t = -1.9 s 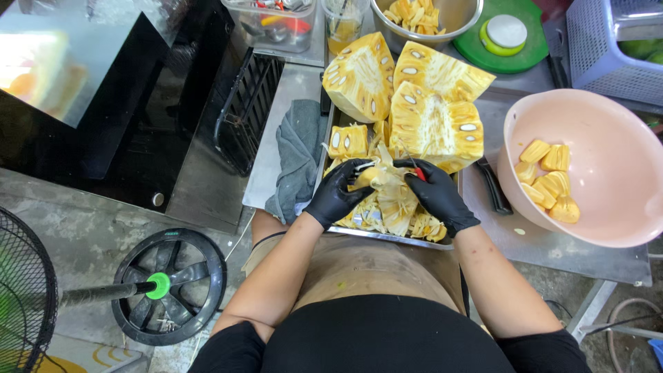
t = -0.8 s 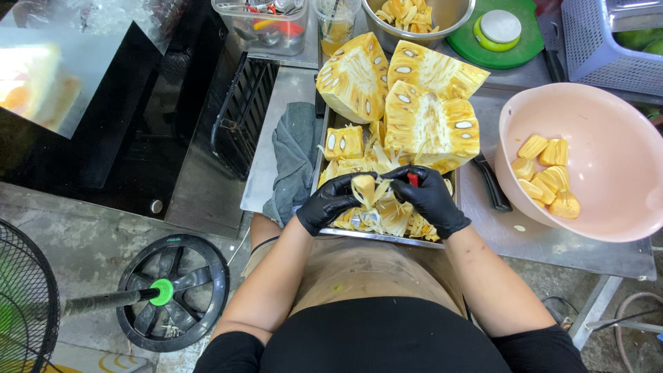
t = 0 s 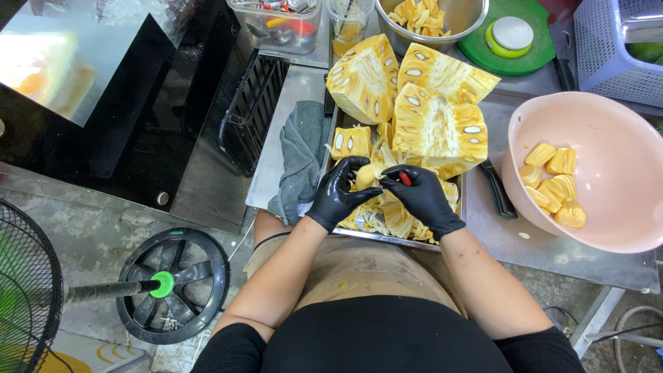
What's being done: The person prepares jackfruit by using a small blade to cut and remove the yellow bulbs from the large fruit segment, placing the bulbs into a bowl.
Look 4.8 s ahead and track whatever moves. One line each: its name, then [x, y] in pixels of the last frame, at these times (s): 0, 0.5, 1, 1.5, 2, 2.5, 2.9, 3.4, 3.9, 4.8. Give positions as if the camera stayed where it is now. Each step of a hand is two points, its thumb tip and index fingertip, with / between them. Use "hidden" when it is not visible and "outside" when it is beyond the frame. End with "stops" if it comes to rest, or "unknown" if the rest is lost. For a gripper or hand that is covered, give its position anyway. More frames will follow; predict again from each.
small red-handled knife: [404, 178] [419, 167] [404, 179] [419, 161] [463, 171] [468, 202] [453, 165] [445, 197] [445, 189] [447, 176]
yellow jackfruit bulb: [367, 176] [359, 170] [353, 171] [338, 165] [439, 160] [569, 219] stops
small fibrous jackfruit chunk: hidden hidden hidden [439, 196] [439, 196] [439, 196] [439, 196] [434, 191] [429, 195] [423, 195]
left hand: [376, 192]/[365, 164] [350, 166]/[370, 159] [344, 163]/[366, 152] [331, 157]/[343, 147] [407, 166]/[412, 146] [372, 177]/[376, 162] [346, 202]/[337, 176] [356, 202]/[351, 179] [412, 217]/[418, 164] [365, 166]/[385, 166]
right hand: [386, 184]/[387, 177] [399, 173]/[403, 166] [377, 188]/[382, 154] [402, 167]/[401, 161] [441, 175]/[438, 154] [447, 209]/[460, 181] [431, 167]/[433, 152] [425, 212]/[442, 172] [452, 182]/[440, 177] [438, 185]/[417, 173]

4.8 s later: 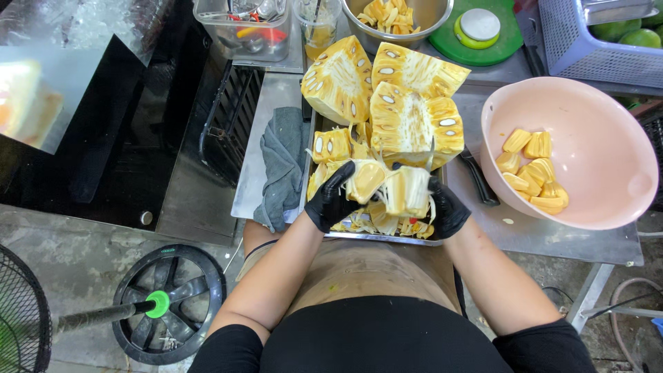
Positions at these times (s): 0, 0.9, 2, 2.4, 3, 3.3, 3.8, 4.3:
small red-handled knife: [429, 171] [401, 175] hidden hidden [374, 197] [370, 194] [364, 186] hidden
small fibrous jackfruit chunk: [407, 192] [383, 212] [383, 212] [383, 212] [383, 212] hidden hidden hidden
yellow jackfruit bulb: [364, 180] [370, 170] [341, 172] [358, 173] [356, 181] [362, 182] stops
left hand: [347, 168]/[367, 166] [362, 170]/[364, 158] [357, 180]/[351, 159] [368, 188]/[359, 159] [367, 191]/[358, 167] [367, 194]/[361, 169] [364, 195]/[360, 169] [362, 201]/[357, 175]
right hand: [420, 181]/[400, 171] [382, 179]/[386, 152] [400, 185]/[414, 147] [386, 194]/[376, 178] [380, 206]/[372, 173] [371, 203]/[366, 170] [372, 198]/[365, 165] [376, 195]/[365, 166]

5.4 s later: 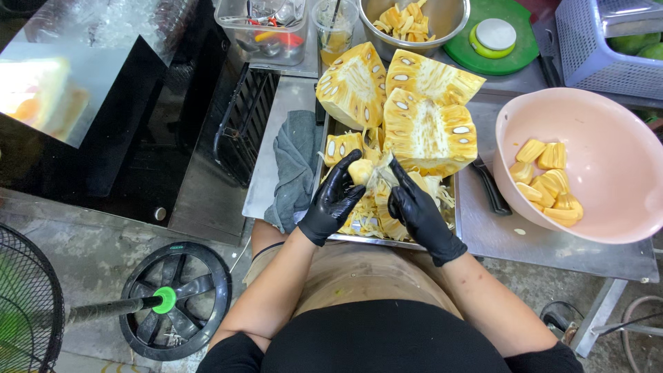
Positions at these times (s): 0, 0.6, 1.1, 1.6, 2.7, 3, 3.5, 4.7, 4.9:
small red-handled knife: [390, 182] [383, 184] [395, 183] [406, 182] [393, 186] [383, 180] hidden [386, 185] [384, 183]
yellow jackfruit bulb: [360, 171] [350, 172] [365, 178] [367, 180] [351, 177] [348, 176] [343, 181] [357, 184] [359, 185]
left hand: [361, 192]/[355, 157] [342, 174]/[351, 155] [364, 191]/[356, 161] [364, 195]/[354, 163] [344, 178]/[348, 156] [342, 175]/[347, 156] [336, 179]/[348, 159] [361, 189]/[356, 160] [361, 189]/[357, 161]
right hand: [396, 192]/[394, 165] [384, 194]/[377, 172] [389, 181]/[390, 173] [387, 188]/[397, 166] [396, 200]/[385, 173] [388, 184]/[382, 171] [410, 196]/[406, 167] [375, 195]/[379, 186] [377, 192]/[383, 187]

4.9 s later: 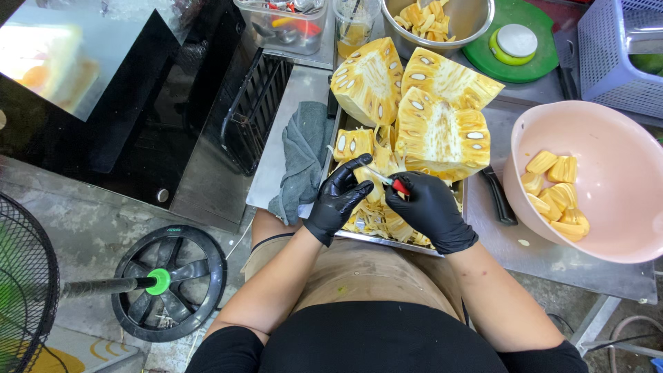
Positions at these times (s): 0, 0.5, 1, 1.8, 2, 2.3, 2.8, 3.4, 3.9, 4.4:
small red-handled knife: [395, 183] [405, 186] [416, 187] [412, 180] [414, 173] [518, 91] [466, 96] [422, 203] [414, 215] [445, 179]
yellow jackfruit bulb: [369, 183] [371, 185] [366, 182] [376, 190] [374, 187] [355, 177] [363, 171] [372, 186] [374, 199] [353, 202]
left hand: [371, 188]/[368, 159] [370, 187]/[370, 161] [367, 196]/[367, 150] [377, 205]/[377, 160] [375, 205]/[374, 159] [358, 187]/[352, 154] [348, 175]/[356, 150] [361, 190]/[371, 166] [366, 201]/[377, 169] [350, 182]/[366, 181]
right hand: [388, 192]/[393, 188] [389, 192]/[398, 189] [408, 195]/[411, 188] [392, 192]/[391, 189] [394, 184]/[391, 186] [487, 90]/[478, 99] [452, 96]/[438, 90] [397, 204]/[397, 194] [395, 237]/[393, 199] [414, 182]/[411, 170]

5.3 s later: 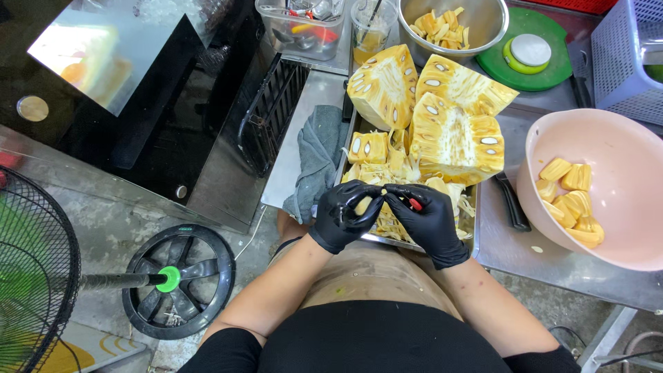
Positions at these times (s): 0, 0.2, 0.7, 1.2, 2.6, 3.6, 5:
small red-handled knife: [413, 203] [407, 204] [432, 190] [454, 202] [458, 198] [435, 190] hidden
yellow jackfruit bulb: [364, 204] [364, 208] [361, 138] [437, 34] [598, 188] stops
yellow jackfruit bulb: [437, 186] [437, 186] [437, 186] [437, 186] [437, 186] [419, 187] [384, 187]
left hand: [381, 199]/[379, 191] [378, 203]/[379, 196] [380, 139]/[378, 132] outside/[444, 16] [403, 206]/[409, 185] [399, 197]/[396, 178] [388, 204]/[397, 189]
right hand: [391, 202]/[390, 188] [389, 206]/[389, 192] [415, 193]/[412, 191] [440, 204]/[430, 195] [449, 199]/[449, 182] [425, 194]/[432, 186] [427, 196]/[423, 173]

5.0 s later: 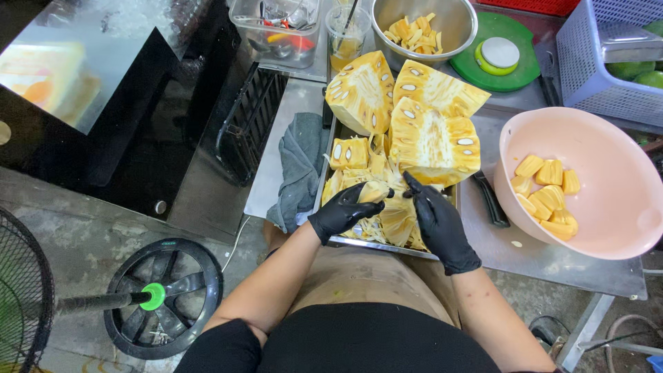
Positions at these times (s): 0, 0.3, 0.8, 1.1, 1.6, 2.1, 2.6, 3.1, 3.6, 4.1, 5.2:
small red-handled knife: hidden [395, 212] [384, 202] [396, 203] [408, 190] [422, 200] [440, 193] [395, 210] [390, 207] [417, 207] [396, 190]
yellow jackfruit bulb: [373, 192] [373, 196] [375, 201] [387, 198] [391, 190] [351, 175] [325, 160] [370, 191] [371, 196] [343, 182] [350, 180]
left hand: [377, 209]/[385, 193] [369, 217]/[376, 210] [373, 223]/[380, 217] [391, 224]/[385, 184] [382, 210]/[382, 181] [355, 179]/[368, 161] [319, 158]/[336, 144] [381, 199]/[382, 171] [379, 206]/[385, 174] [355, 183]/[359, 158] [359, 182]/[351, 166]
right hand: [414, 199]/[409, 177] [401, 221]/[393, 191] [389, 214]/[382, 185] [400, 216]/[390, 188] [409, 198]/[402, 175] [425, 194]/[418, 200] [450, 185]/[439, 177] [400, 220]/[397, 187] [395, 222]/[390, 190] [421, 196]/[408, 177] [394, 201]/[393, 171]

